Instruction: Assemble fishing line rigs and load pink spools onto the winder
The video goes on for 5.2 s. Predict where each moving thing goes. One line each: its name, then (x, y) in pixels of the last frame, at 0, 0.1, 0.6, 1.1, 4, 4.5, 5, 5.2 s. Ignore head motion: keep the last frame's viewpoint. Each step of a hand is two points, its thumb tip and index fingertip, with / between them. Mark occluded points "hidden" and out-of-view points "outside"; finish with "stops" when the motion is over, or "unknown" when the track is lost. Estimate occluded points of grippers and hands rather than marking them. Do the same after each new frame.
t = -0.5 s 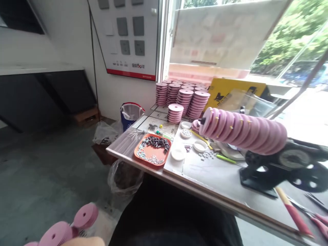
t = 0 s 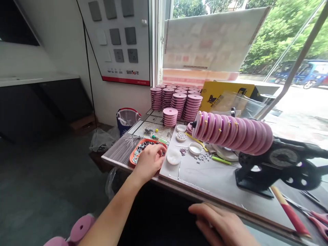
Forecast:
left hand: (165, 158)/(170, 155) (167, 159)/(171, 147) (167, 158)/(173, 147) (191, 146)/(190, 142) (174, 148)/(175, 153) (173, 148)/(174, 153) (164, 137)/(163, 141) (147, 150)/(153, 154)
right hand: (198, 220)/(189, 217) (189, 212)/(181, 214) (188, 183)/(176, 179) (234, 186)/(231, 183) unknown

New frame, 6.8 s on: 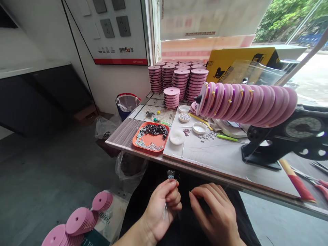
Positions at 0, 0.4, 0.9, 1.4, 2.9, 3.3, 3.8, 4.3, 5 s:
bundle of thin wires with small blue-grey beads: (171, 179) (174, 181) (172, 184) (163, 177) (176, 181) (175, 180) (170, 183) (130, 157) hidden
left hand: (176, 182)/(175, 187) (180, 186)/(179, 189) (183, 186)/(181, 189) (169, 174)/(175, 182) (180, 184)/(179, 189) (179, 181)/(177, 187) (184, 183)/(182, 185) (135, 143)/(134, 158) (141, 145)/(143, 145)
right hand: (195, 192)/(193, 199) (194, 188)/(191, 194) (192, 188)/(190, 195) (190, 187)/(187, 196) (193, 183)/(189, 191) (193, 182)/(190, 192) (191, 186)/(187, 187) (190, 193)/(185, 201) (187, 192)/(184, 193)

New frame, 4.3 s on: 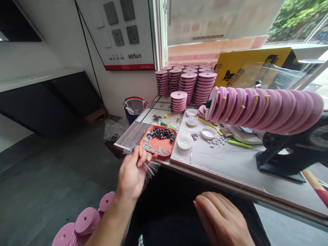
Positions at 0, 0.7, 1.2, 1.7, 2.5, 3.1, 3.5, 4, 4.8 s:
bundle of thin wires with small blue-grey beads: (139, 161) hidden hidden hidden (167, 180) (167, 180) (167, 180) (167, 182) (174, 179)
left hand: (144, 146)/(143, 161) (149, 147)/(151, 148) (149, 141)/(150, 142) (150, 146)/(151, 147) (182, 185)/(175, 182) (183, 183)/(174, 182) (184, 183)/(174, 182) (184, 187)/(177, 191) (186, 176)/(184, 179)
right hand: (200, 201)/(195, 209) (197, 199)/(193, 201) (196, 196)/(192, 199) (195, 197)/(191, 199) (197, 203)/(192, 207) (196, 200)/(190, 206) (196, 200)/(190, 205) (198, 198)/(194, 205) (203, 195)/(196, 198)

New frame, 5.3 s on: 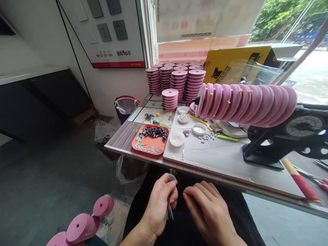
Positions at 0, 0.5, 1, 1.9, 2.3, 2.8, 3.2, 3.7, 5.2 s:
bundle of thin wires with small blue-grey beads: (171, 182) (173, 180) (171, 183) (169, 177) (171, 177) (175, 180) (172, 188) (156, 169) (169, 182)
left hand: (177, 180)/(175, 187) (179, 184)/(178, 189) (183, 183)/(181, 190) (176, 176)/(171, 185) (176, 178)/(174, 185) (176, 184)/(177, 190) (181, 187)/(183, 191) (158, 161)/(158, 168) (183, 181)/(181, 185)
right hand: (190, 193)/(186, 201) (190, 190)/(187, 199) (193, 187)/(189, 194) (191, 189)/(186, 196) (189, 192)/(184, 199) (193, 184)/(191, 191) (193, 187)/(189, 188) (194, 193)/(189, 200) (195, 186)/(191, 190)

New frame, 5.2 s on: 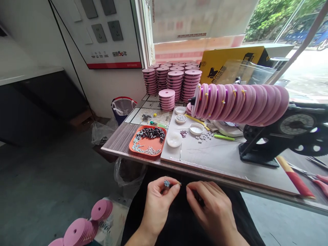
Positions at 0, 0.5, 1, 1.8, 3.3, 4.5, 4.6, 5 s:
bundle of thin wires with small blue-grey beads: (167, 184) (146, 172) (170, 179) (173, 178) (159, 172) (166, 186) (166, 186) (164, 183)
small black sinker holder: hidden hidden hidden hidden (169, 177) (179, 188) stops
left hand: (180, 183)/(178, 186) (150, 162)/(149, 170) (174, 179)/(171, 185) (175, 182)/(175, 190) (168, 176)/(165, 173) (183, 191)/(175, 187) (182, 191)/(176, 187) (180, 188)/(178, 186)
right hand: (192, 187)/(189, 192) (191, 196)/(190, 208) (190, 191)/(184, 195) (193, 184)/(191, 193) (195, 193)/(188, 193) (193, 187)/(188, 191) (193, 186)/(188, 192) (188, 191)/(184, 196)

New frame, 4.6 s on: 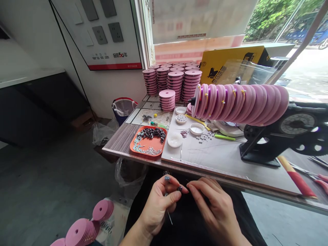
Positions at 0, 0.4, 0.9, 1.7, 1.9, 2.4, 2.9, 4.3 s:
bundle of thin wires with small blue-grey beads: (167, 186) (165, 183) (169, 182) (170, 181) (177, 186) (172, 181) (166, 179) (190, 185)
left hand: (183, 191)/(176, 187) (181, 188)/(179, 187) (180, 186)/(175, 195) (179, 182)/(180, 182) (185, 188)/(185, 193) (183, 186)/(178, 196) (175, 179)/(172, 189) (200, 192)/(200, 191)
right hand: (194, 186)/(189, 192) (189, 191)/(185, 196) (190, 194)/(183, 194) (189, 195)/(188, 200) (191, 194)/(188, 198) (190, 193)/(185, 194) (210, 198)/(206, 202) (206, 183)/(204, 185)

